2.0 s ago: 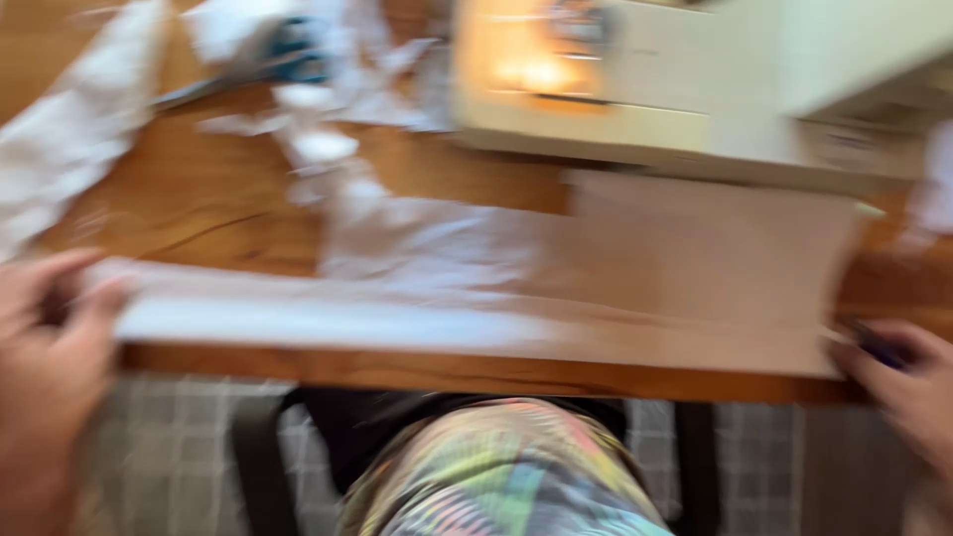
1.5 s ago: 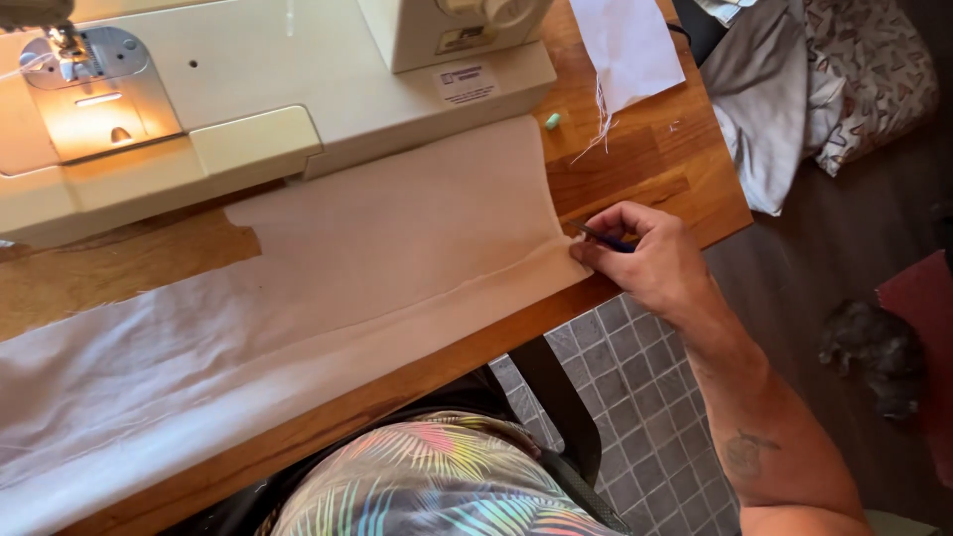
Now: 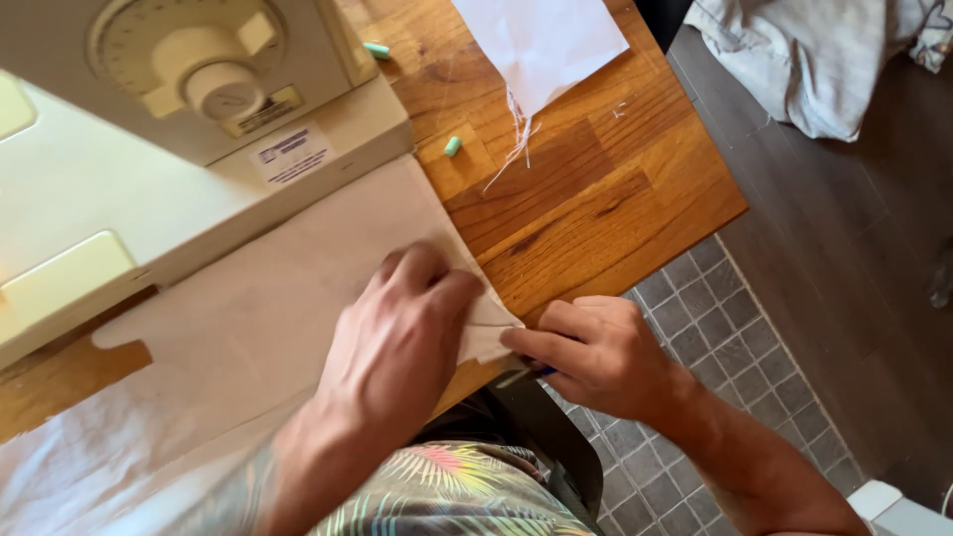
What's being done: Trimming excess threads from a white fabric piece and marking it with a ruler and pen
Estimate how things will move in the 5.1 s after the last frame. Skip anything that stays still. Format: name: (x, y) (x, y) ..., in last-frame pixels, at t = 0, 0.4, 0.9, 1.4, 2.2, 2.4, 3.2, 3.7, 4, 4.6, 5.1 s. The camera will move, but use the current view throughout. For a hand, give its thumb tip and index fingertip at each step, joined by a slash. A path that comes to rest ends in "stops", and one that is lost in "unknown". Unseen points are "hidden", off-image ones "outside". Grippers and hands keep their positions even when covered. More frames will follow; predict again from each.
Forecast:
large white fabric piece: (238, 350) (180, 350) outside outside outside outside outside outside outside outside outside
dark thread snips: (533, 369) (533, 437) (329, 523) outside (125, 496) (154, 509) (145, 518) outside outside outside outside
left hand: (464, 314)/(476, 289) (470, 347)/(450, 351) outside outside outside outside outside outside outside outside outside
right hand: (530, 340)/(507, 334) (555, 393)/(504, 382) (302, 485)/(260, 517) outside outside outside outside/(153, 510) outside outside outside outside

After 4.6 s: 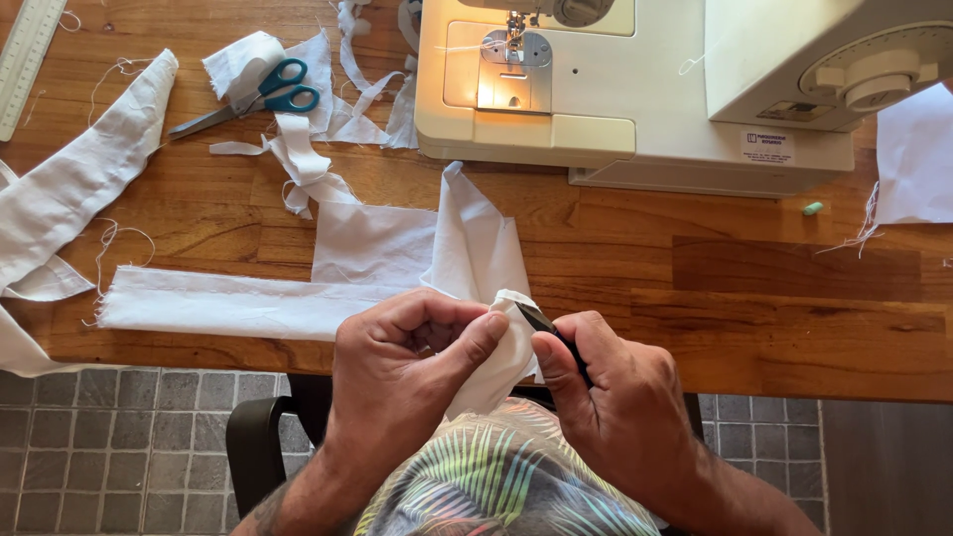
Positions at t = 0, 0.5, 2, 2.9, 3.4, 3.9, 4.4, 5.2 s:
large white fabric piece: (447, 271) (449, 272) (431, 261) (411, 262) (406, 251) (386, 256) (381, 256) (373, 256)
dark thread snips: (548, 331) (551, 341) (658, 383) (622, 363) (594, 321) (554, 349) (554, 325) (558, 319)
left hand: (503, 323)/(494, 324) (499, 320)/(492, 315) (561, 405)/(559, 375) (543, 385)/(520, 366) (513, 317)/(472, 316) (508, 306)/(468, 289) (507, 314)/(482, 287) (519, 322)/(498, 285)
right hand: (545, 350)/(554, 350) (546, 357)/(553, 361) (596, 397)/(594, 393) (588, 371)/(589, 363) (556, 321)/(563, 320) (550, 372)/(564, 341) (547, 345)/(563, 309) (558, 341)/(565, 312)

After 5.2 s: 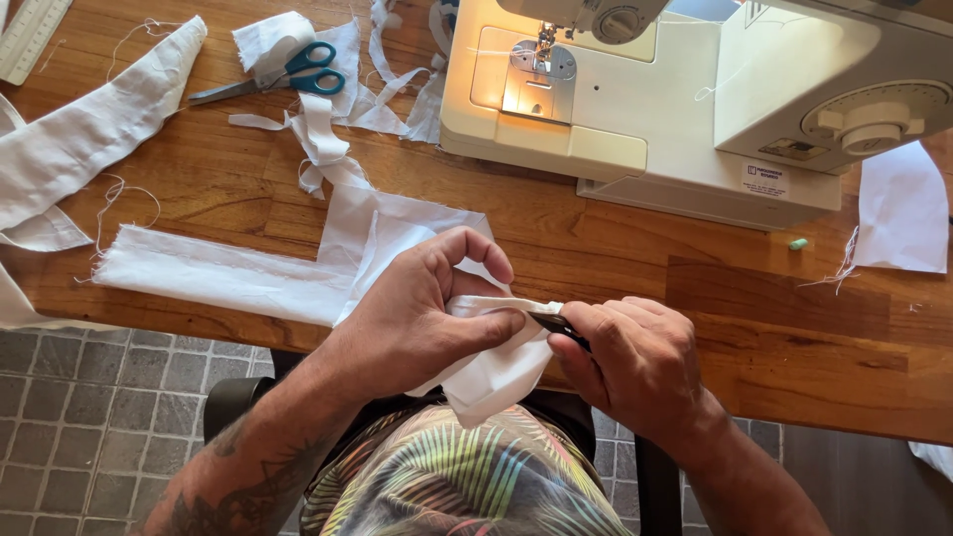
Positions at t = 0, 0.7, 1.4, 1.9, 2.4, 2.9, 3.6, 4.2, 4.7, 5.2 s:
large white fabric piece: (387, 246) (383, 253) (383, 256) (379, 256) (377, 256) (369, 246) (416, 299) (409, 287) stops
dark thread snips: (558, 325) (556, 332) (557, 332) (555, 326) (598, 313) (583, 311) (556, 313) (522, 318) (501, 353) (504, 333)
left hand: (522, 323)/(504, 286) (529, 336)/(516, 296) (536, 342)/(523, 298) (537, 339)/(525, 299) (532, 338)/(517, 283) (514, 329)/(499, 272) (395, 380)/(354, 364) (475, 359)/(466, 320) (451, 308)/(400, 259) (455, 309)/(412, 276)
right hand: (557, 345)/(566, 318) (557, 351)/(570, 322) (559, 352)/(570, 322) (560, 346)/(565, 320) (549, 311)/(551, 305) (545, 314)/(551, 317) (526, 321)/(530, 329) (489, 321)/(485, 320) (491, 371)/(501, 334) (492, 349)/(504, 329)

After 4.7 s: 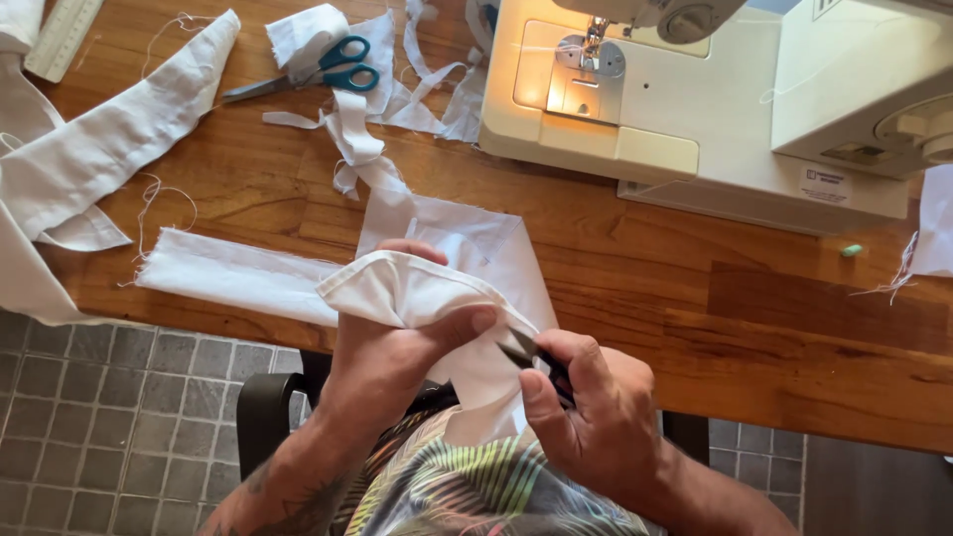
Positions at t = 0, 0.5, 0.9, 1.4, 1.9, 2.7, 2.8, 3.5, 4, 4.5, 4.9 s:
large white fabric piece: (447, 283) (448, 284) (445, 292) (438, 290) (430, 299) (434, 293) stops
dark thread snips: (542, 362) (544, 340) (552, 334) (550, 328) (551, 323) (546, 322) (545, 324) (547, 314) stops
left hand: (492, 315)/(439, 262) (496, 315)/(450, 279) (513, 319)/(468, 280) (520, 326)/(476, 279) (510, 315)/(506, 329) (506, 312)/(503, 320) (513, 317)/(508, 321) (506, 302)/(493, 325) (507, 313)/(501, 312) (501, 309)/(500, 313) (503, 305)/(502, 308)
right hand: (532, 380)/(541, 341) (533, 358)/(544, 336) (542, 349)/(553, 328) (542, 345)/(552, 321) (541, 343)/(554, 315) (543, 344)/(550, 318) (541, 346)/(548, 317) (545, 336)/(545, 311) (534, 331)/(534, 306) (546, 331)/(535, 312) (546, 324)/(536, 308)

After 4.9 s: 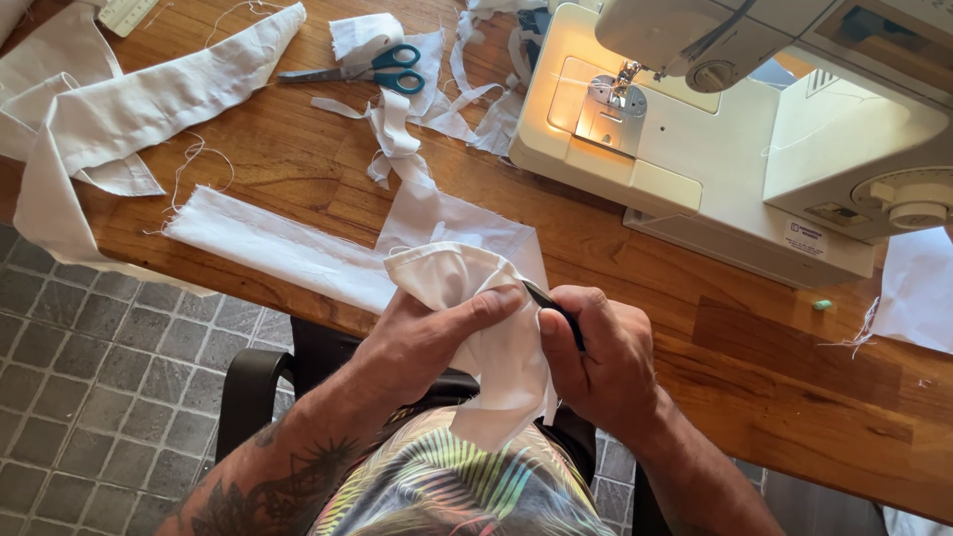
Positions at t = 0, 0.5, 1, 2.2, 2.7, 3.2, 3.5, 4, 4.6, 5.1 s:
dark thread snips: (552, 307) (548, 301) (566, 312) (523, 314) (528, 304) (528, 304) (527, 303) stops
left hand: (520, 294)/(516, 299) (512, 286)/(511, 292) (508, 281)/(507, 283) (496, 281)/(453, 267) (499, 290)/(466, 271) (502, 295)/(464, 274) (497, 291)/(464, 272) (503, 299)/(462, 275) (502, 297)/(466, 267) (506, 305)/(474, 273)
right hand: (555, 318)/(545, 305) (557, 311)/(543, 302) (549, 313)/(540, 310) (533, 332)/(530, 336) (528, 321)/(529, 318) stops

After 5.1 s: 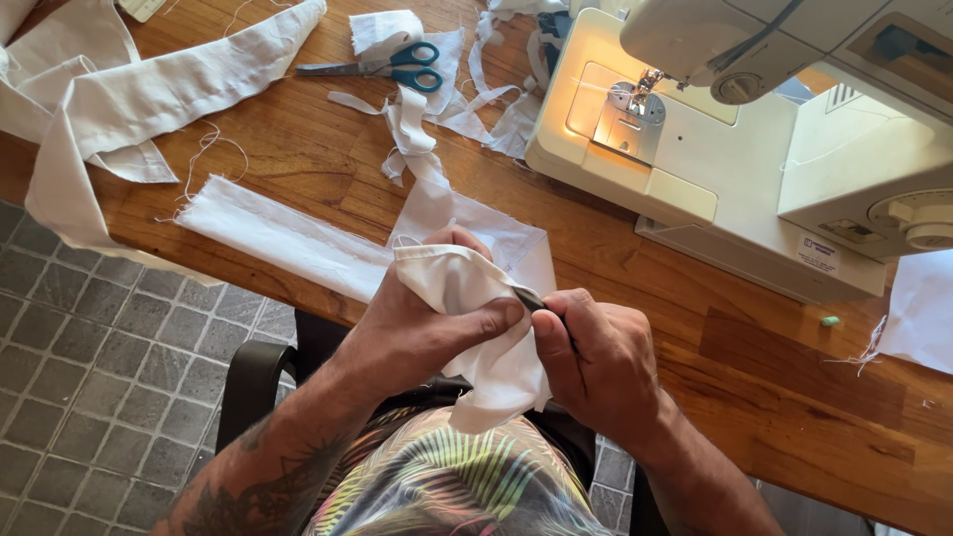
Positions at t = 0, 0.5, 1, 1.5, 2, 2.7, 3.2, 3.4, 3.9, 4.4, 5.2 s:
large white fabric piece: (459, 274) (458, 276) (458, 268) (460, 268) (464, 288) (450, 295) (445, 290) (449, 287) (449, 292) (455, 295) (465, 299)
dark thread snips: (536, 304) (530, 300) (532, 290) (554, 304) (572, 289) (535, 324) (548, 314) (532, 327) (535, 323) (566, 322) (570, 305)
left hand: (519, 309)/(488, 276) (523, 314)/(497, 293) (521, 290)/(500, 301) (512, 289)/(497, 303) (519, 320)/(498, 326) (504, 312)/(492, 319) (499, 302)/(486, 314) (502, 303)/(500, 305) (501, 309)/(493, 313) (494, 310)/(486, 290) (455, 267)/(452, 296)
right hand: (544, 321)/(547, 321) (542, 320)/(543, 320) (554, 299)/(535, 317) (512, 292)/(526, 276) (529, 300)/(527, 299) (538, 345)/(539, 346) (558, 330)/(550, 328) (543, 349)/(540, 361) (532, 341)/(540, 344) (549, 330)/(559, 320) (526, 318)/(529, 322)

